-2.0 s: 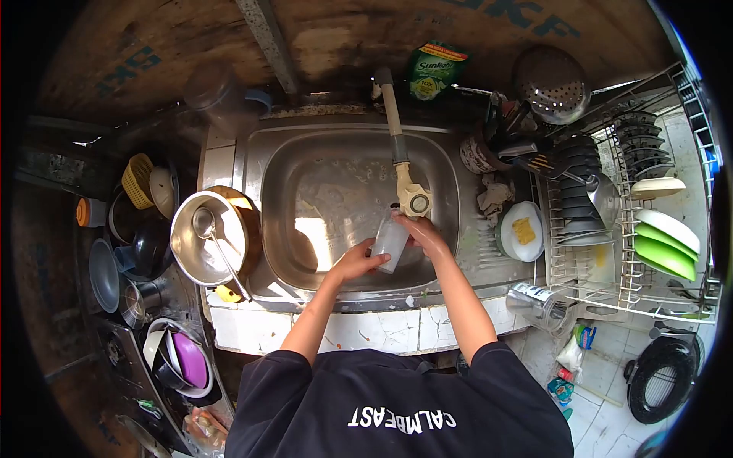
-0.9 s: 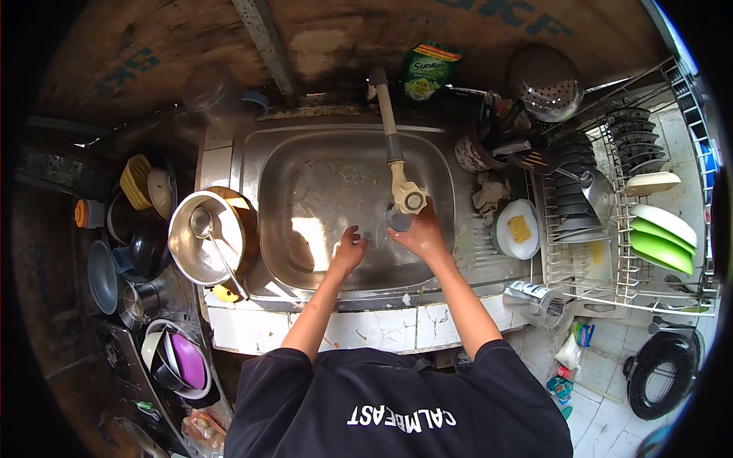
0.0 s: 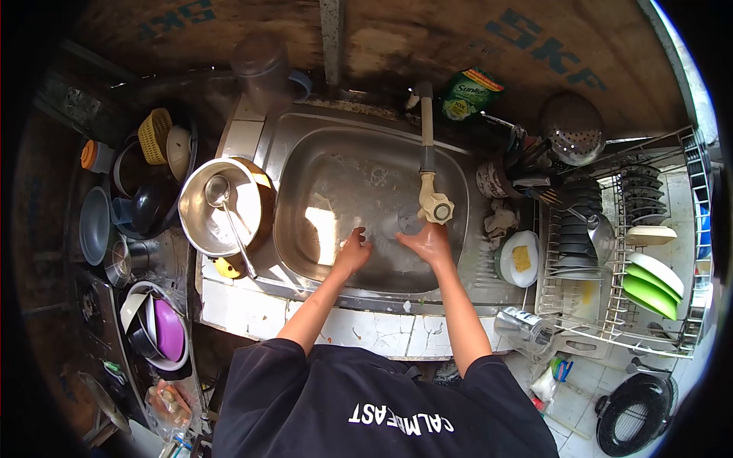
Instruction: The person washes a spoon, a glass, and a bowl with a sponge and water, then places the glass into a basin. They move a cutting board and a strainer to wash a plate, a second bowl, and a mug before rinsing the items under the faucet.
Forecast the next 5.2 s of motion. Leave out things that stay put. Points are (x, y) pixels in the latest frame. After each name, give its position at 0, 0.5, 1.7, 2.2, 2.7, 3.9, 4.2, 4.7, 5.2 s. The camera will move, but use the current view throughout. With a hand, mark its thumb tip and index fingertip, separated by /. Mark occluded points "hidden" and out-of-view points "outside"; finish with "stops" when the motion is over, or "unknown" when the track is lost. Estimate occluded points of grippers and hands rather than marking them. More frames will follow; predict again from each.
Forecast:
clear plastic tumbler: (411, 221) (410, 220) (368, 240) (405, 225) (406, 225) (402, 237) (413, 233) (404, 224) (345, 247)
left hand: (370, 243)/(362, 228) (374, 243)/(365, 228) (375, 227)/(362, 236) (401, 250)/(388, 213) (391, 241)/(379, 220) (383, 234)/(394, 221) (408, 216)/(416, 218) (391, 208)/(405, 214) (346, 263)/(343, 230)
right hand: (398, 236)/(419, 209) (400, 235)/(421, 214) (368, 220)/(375, 215) (403, 242)/(417, 207) (405, 241)/(421, 211) (415, 222)/(419, 207) (433, 203)/(425, 207) (427, 219)/(433, 211) (394, 268)/(405, 247)

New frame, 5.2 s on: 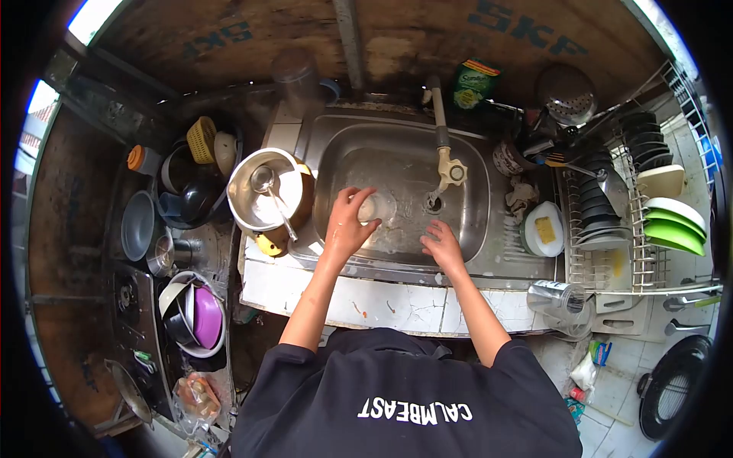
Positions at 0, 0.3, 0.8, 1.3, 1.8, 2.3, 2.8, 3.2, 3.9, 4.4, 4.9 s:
clear plastic tumbler: (374, 208) (350, 233) (259, 271) (178, 309) (160, 327) (122, 243) (135, 235) (133, 229) (115, 212) (143, 220) (406, 383)
wide grey basin: (137, 226) (137, 226) (137, 226) (137, 226) (137, 226) (137, 226) (137, 226) (139, 225) (114, 209) (139, 246) (388, 395)
left hand: (377, 223)/(372, 191) (358, 245)/(351, 214) (247, 296)/(227, 266) (174, 335)/(166, 326) (167, 346)/(163, 340) (122, 249)/(115, 255) (133, 247)/(130, 251) (138, 249)/(143, 252) (109, 246)/(111, 245) (90, 274)/(92, 255) (293, 350)/(307, 315)
right hand: (423, 238)/(433, 220) (422, 247)/(427, 232) (408, 232)/(413, 219) (372, 238)/(372, 225) (252, 316)/(251, 308) (183, 283)/(189, 279) (188, 265)/(194, 262) (190, 271)/(199, 269) (188, 274)/(195, 271) (191, 331)/(199, 309) (391, 453)/(415, 437)

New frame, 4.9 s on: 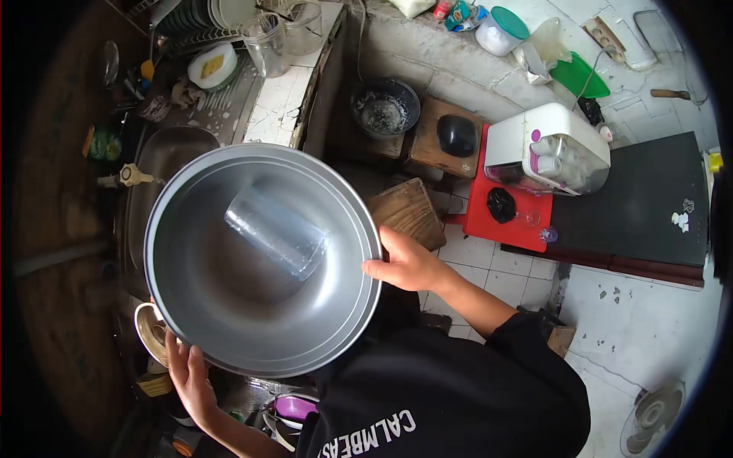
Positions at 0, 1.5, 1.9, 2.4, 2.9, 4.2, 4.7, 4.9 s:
wide grey basin: (263, 260) (399, 243) hidden hidden hidden hidden hidden hidden
steel ladle: (167, 328) (167, 328) (167, 328) (165, 261) (185, 175) hidden hidden hidden
steel bowl: (151, 332) (151, 332) (151, 332) (160, 336) (152, 260) (170, 247) stops
bluish translucent plastic cup: (206, 423) (206, 423) (206, 423) (206, 423) (206, 423) (201, 425) (150, 373) (151, 293)
left hand: (193, 351)/(175, 327) (218, 372)/(206, 363) (208, 383)/(200, 376) (182, 358)/(190, 362) (161, 284)/(168, 285) (196, 419)/(202, 434) (154, 374)/(136, 382) (146, 357)/(134, 360)
right hand: (367, 265)/(352, 225) (369, 154)/(368, 144) (165, 322)/(163, 302) (174, 259)/(183, 266) (187, 165)/(195, 172) (185, 282)/(191, 279) (166, 355)/(136, 343) (160, 313)/(138, 290)

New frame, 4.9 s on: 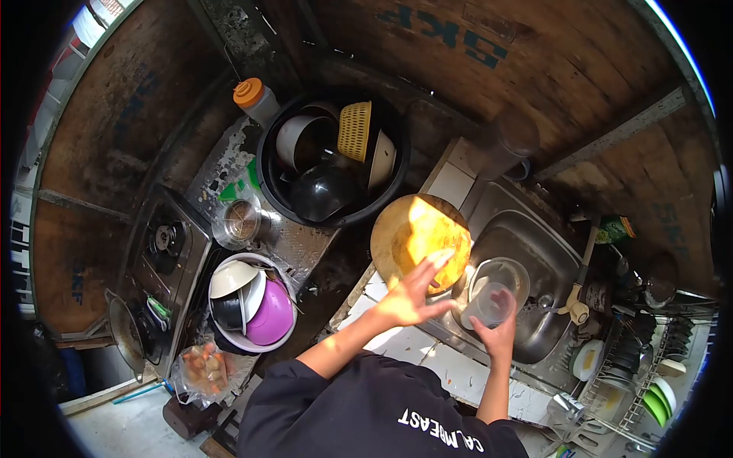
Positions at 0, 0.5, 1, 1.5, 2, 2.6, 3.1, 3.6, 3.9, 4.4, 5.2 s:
bluish translucent plastic cup: (491, 306) (531, 321) hidden hidden hidden hidden hidden (531, 324) stops
cream bowl with brown rim: (383, 159) (384, 153) (416, 159) (495, 290) (541, 318) (545, 280) stops
yellow plastic strainer basket: (354, 131) (354, 131) (354, 131) (354, 131) (354, 131) (358, 131) (355, 126) (365, 111) (473, 201) (535, 250) (535, 250)
left hand: (451, 303)/(452, 255) (381, 166)/(374, 162) (411, 174)/(410, 166) (470, 335)/(486, 322) (440, 303)/(451, 292) (363, 151)/(352, 137) (365, 128)/(338, 117) (344, 114)/(326, 102) (466, 196)/(465, 189) (434, 174)/(429, 169) (331, 141)/(336, 132)
right hand: (472, 320)/(504, 290) (522, 323)/(545, 314) (508, 306)/(526, 294) (508, 327)/(506, 306) (540, 342)/(538, 329) (549, 298)/(549, 293) (548, 309)/(549, 304) (538, 334)/(539, 329) (528, 333)/(529, 328) (524, 341)/(524, 336) (520, 328)/(521, 323)

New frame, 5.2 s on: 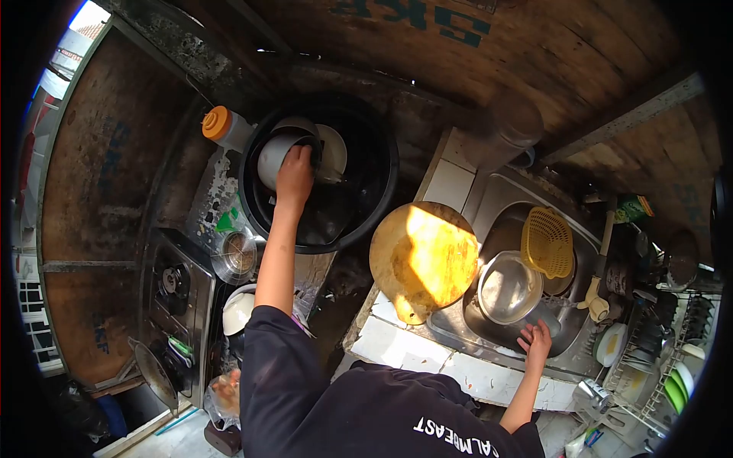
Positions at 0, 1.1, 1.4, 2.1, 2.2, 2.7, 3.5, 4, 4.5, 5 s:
clear footed glass: hidden (390, 164) (494, 235) (518, 334) (516, 333) (508, 322) (524, 327) stops
bowl, black outside and red inside: (324, 213) (324, 213) (324, 213) (324, 213) (324, 213) (333, 213) (303, 174) (492, 298) (515, 262) (515, 262)
left hand: (307, 163)/(309, 153) (387, 172)/(387, 156) (474, 253)/(483, 240) (401, 254)/(397, 231) (352, 248)/(341, 213) (320, 251)/(327, 203) (267, 192)/(259, 161) (475, 305)/(473, 301) (338, 243)/(317, 227) (325, 209)/(293, 197)
right hand: (538, 327)/(540, 320) (540, 333)/(542, 324) (519, 335)/(534, 316) (521, 351)/(533, 324) (521, 349)/(530, 322) (514, 340)/(521, 316) (522, 345)/(534, 324) (510, 339)/(497, 330) (500, 315)/(489, 312) (501, 331)/(494, 323)

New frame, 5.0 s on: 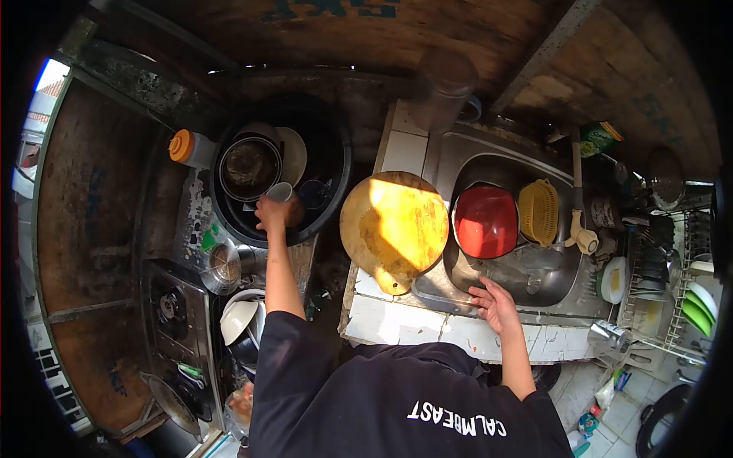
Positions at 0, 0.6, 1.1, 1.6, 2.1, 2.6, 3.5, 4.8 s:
bluish translucent plastic cup: (543, 259) (543, 259) (543, 259) (531, 257) (521, 252) (547, 249) (548, 255) (533, 270)
yellow plastic strainer basket: (538, 212) (538, 212) (538, 212) (538, 212) (538, 212) (538, 212) (570, 213) (516, 206)
orange and white mug: (283, 202) (461, 245) (550, 266) (537, 259) (530, 254) (518, 255) (536, 260) (536, 260)
left hand: (292, 201)/(261, 197) (465, 269)/(449, 220) (545, 282)/(552, 249) (540, 274)/(531, 248) (532, 269)/(525, 241) (521, 272)/(514, 241) (552, 238)/(552, 235) (565, 269)/(548, 251)
right hand: (489, 283)/(481, 278) (540, 297)/(531, 290) (570, 317)/(564, 309) (548, 274)/(553, 252) (542, 270)/(542, 246) (562, 270)/(576, 242) (563, 275)/(571, 245) (564, 256)/(554, 259)

